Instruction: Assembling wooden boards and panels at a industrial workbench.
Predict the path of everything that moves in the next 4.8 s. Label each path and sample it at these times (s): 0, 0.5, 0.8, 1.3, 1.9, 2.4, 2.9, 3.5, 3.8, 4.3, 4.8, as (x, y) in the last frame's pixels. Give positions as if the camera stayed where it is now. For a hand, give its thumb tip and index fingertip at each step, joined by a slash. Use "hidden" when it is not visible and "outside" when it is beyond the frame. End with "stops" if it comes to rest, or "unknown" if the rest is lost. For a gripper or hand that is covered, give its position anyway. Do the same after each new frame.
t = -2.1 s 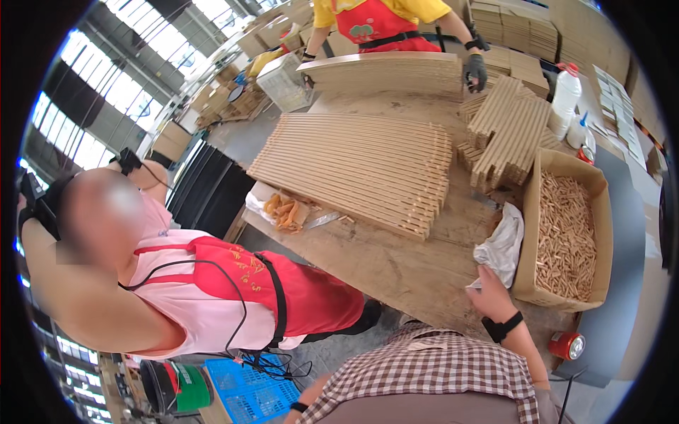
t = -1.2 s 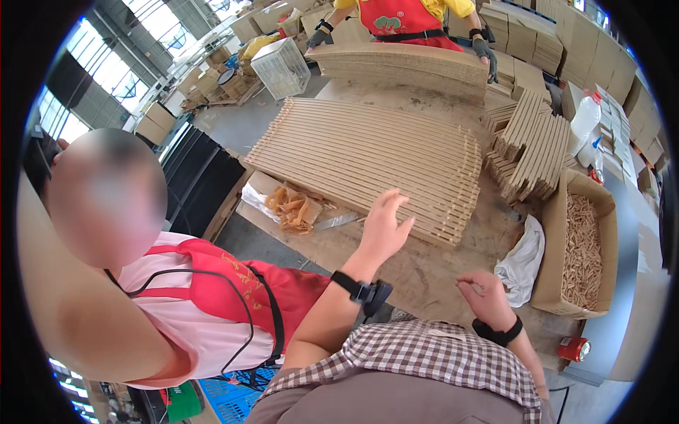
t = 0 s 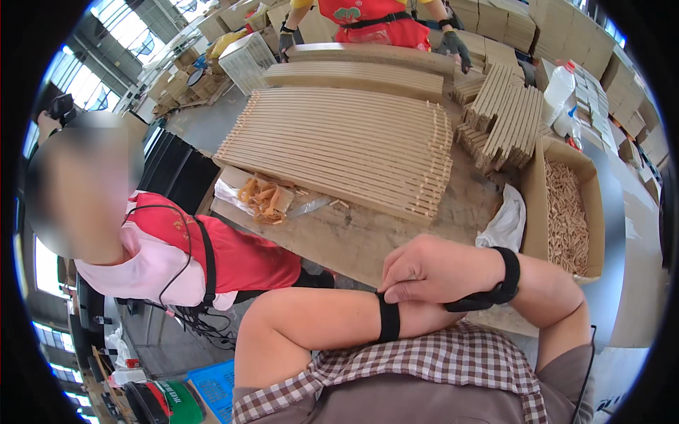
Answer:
left hand: (265, 261)/(268, 250) (458, 329)/(453, 326) (467, 339)/(462, 337) (475, 328)/(476, 328) (465, 301)/(465, 300) (459, 264)/(458, 261) (434, 211)/(435, 208) (513, 313)/(517, 303) (303, 83)/(334, 72) (105, 296)/(125, 354) outside
right hand: (395, 301)/(387, 293) (417, 286)/(419, 289) (420, 283)/(386, 282) (430, 302)/(431, 291) (466, 339)/(464, 328) (445, 329)/(449, 323) (407, 330)/(411, 325) (455, 234)/(441, 225) (402, 331)/(388, 263) (369, 364)/(365, 328) (372, 369)/(348, 332)

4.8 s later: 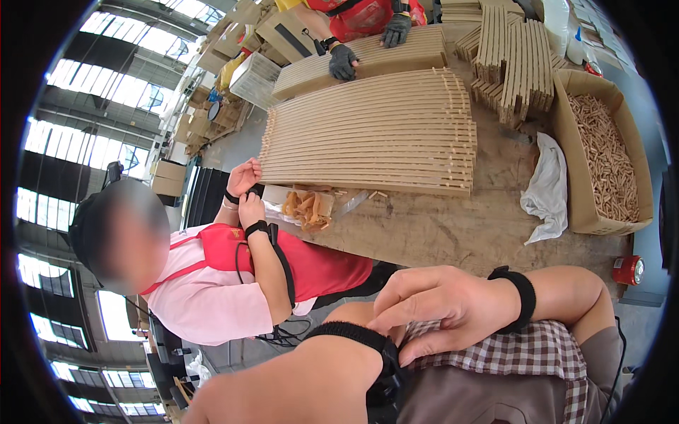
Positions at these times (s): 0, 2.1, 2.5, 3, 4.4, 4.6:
left hand: outside (375, 134)/(393, 148) (436, 135)/(440, 140) (533, 179)/(523, 177) (478, 145)/(483, 151) (494, 153)/(492, 155)
right hand: (404, 361)/(371, 329) (436, 293)/(424, 273) (438, 297)/(429, 278) (459, 282)/(444, 282) (476, 266)/(468, 266) (471, 261)/(468, 260)

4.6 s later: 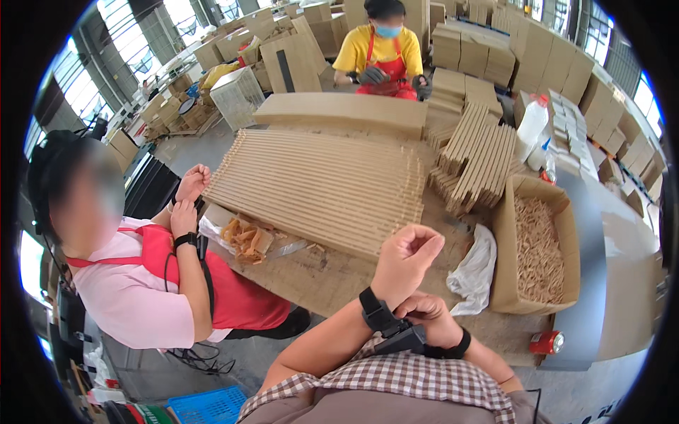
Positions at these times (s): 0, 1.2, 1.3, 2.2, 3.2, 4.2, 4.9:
left hand: (439, 238)/(437, 239) (421, 217)/(423, 223) (426, 217)/(426, 220) (459, 239)/(459, 241) (392, 249)/(399, 244) (354, 388)/(375, 362) (470, 282)/(485, 263)
right hand: (398, 322)/(396, 321) (394, 310)/(390, 299) (395, 308)/(390, 298) (401, 310)/(396, 301) (386, 333)/(388, 320) (351, 329)/(345, 324) (388, 314)/(375, 301)

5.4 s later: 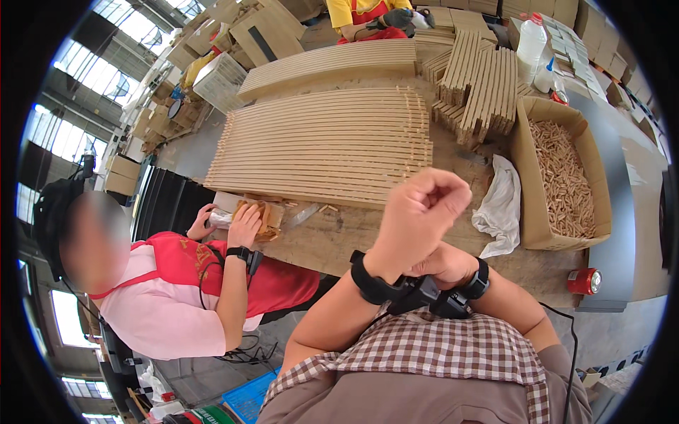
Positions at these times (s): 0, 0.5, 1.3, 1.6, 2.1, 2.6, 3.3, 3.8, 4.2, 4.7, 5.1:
left hand: (461, 192)/(460, 188) (433, 174)/(439, 178) (167, 391)/(189, 415) (200, 375)/(226, 390) (208, 353)/(233, 343) (250, 370)/(291, 361) (308, 388)/(369, 383) (350, 365)/(383, 362) (402, 230)/(402, 225) (436, 267)/(430, 249) (418, 276)/(431, 264)
right hand: (404, 265)/(387, 258) (406, 243)/(381, 251) (371, 331)/(363, 328) (372, 322)/(362, 320) (402, 330)/(393, 331) (387, 305)/(377, 306) (379, 298)/(360, 291) (370, 291)/(354, 286) (430, 171)/(428, 186) (421, 153)/(416, 163) (357, 301)/(360, 295)

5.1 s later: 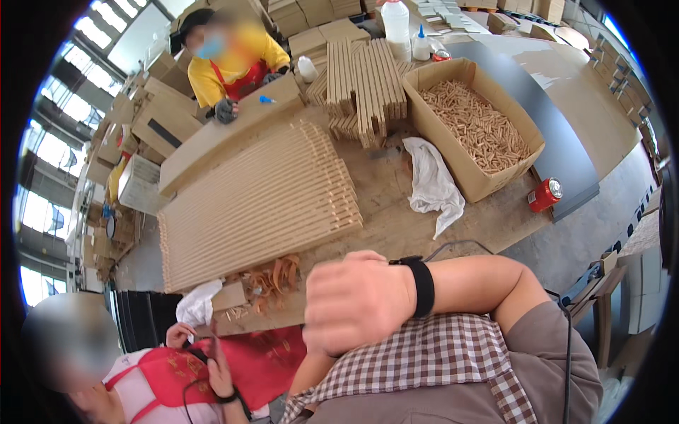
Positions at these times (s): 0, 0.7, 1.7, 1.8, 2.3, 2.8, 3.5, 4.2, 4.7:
bunch of brown edge-banding strips: (274, 280) (274, 280) (274, 280) (274, 280) (274, 280) (274, 280) (379, 233) (398, 170) (398, 170)
curled tan edge-banding strip: hidden hidden hidden hidden hidden hidden hidden (436, 231) (400, 173)
left hand: (383, 281)/(388, 265) (464, 273)/(476, 255) (399, 355)/(398, 354) (390, 338)/(390, 336) (380, 321)/(381, 320) (301, 287)/(280, 281) (371, 240)/(366, 242) (398, 237)/(392, 229) (353, 281)/(348, 273)
right hand: (333, 329)/(332, 323) (413, 378)/(409, 371) (485, 264)/(480, 264) (487, 255)/(483, 255) (448, 266)/(447, 265) (456, 284)/(459, 287) (469, 279)/(466, 272) (441, 250)/(436, 241) (412, 188)/(416, 186)

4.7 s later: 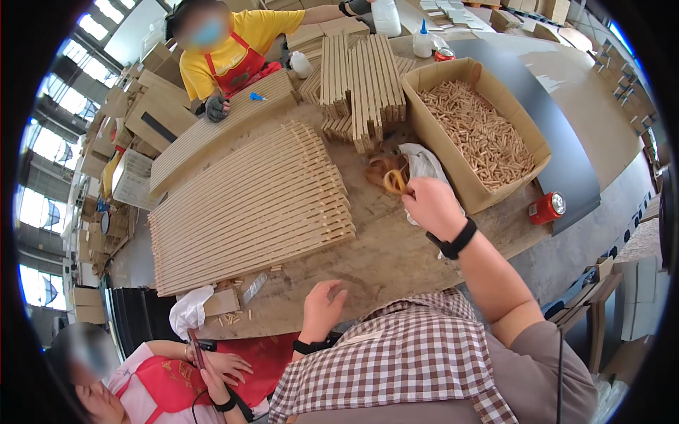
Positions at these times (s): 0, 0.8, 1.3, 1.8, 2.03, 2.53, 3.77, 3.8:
short wooden board: (356, 98) (353, 101) (361, 124) (339, 146) (346, 148) (375, 139) (409, 228) (410, 228)
left hand: (345, 293)/(340, 284) (325, 301)/(321, 294) (311, 266)/(304, 256) (319, 258)/(314, 243) (313, 259)/(308, 244) (309, 258)/(306, 251) (315, 257)/(306, 250) (315, 257)/(306, 250)
right hand: (408, 200)/(413, 196) (359, 145)/(359, 153) (372, 149)/(359, 152) (366, 204)/(354, 195) (364, 216)/(355, 199) (358, 222)/(354, 204) (358, 240)/(354, 233) (358, 240)/(353, 233)

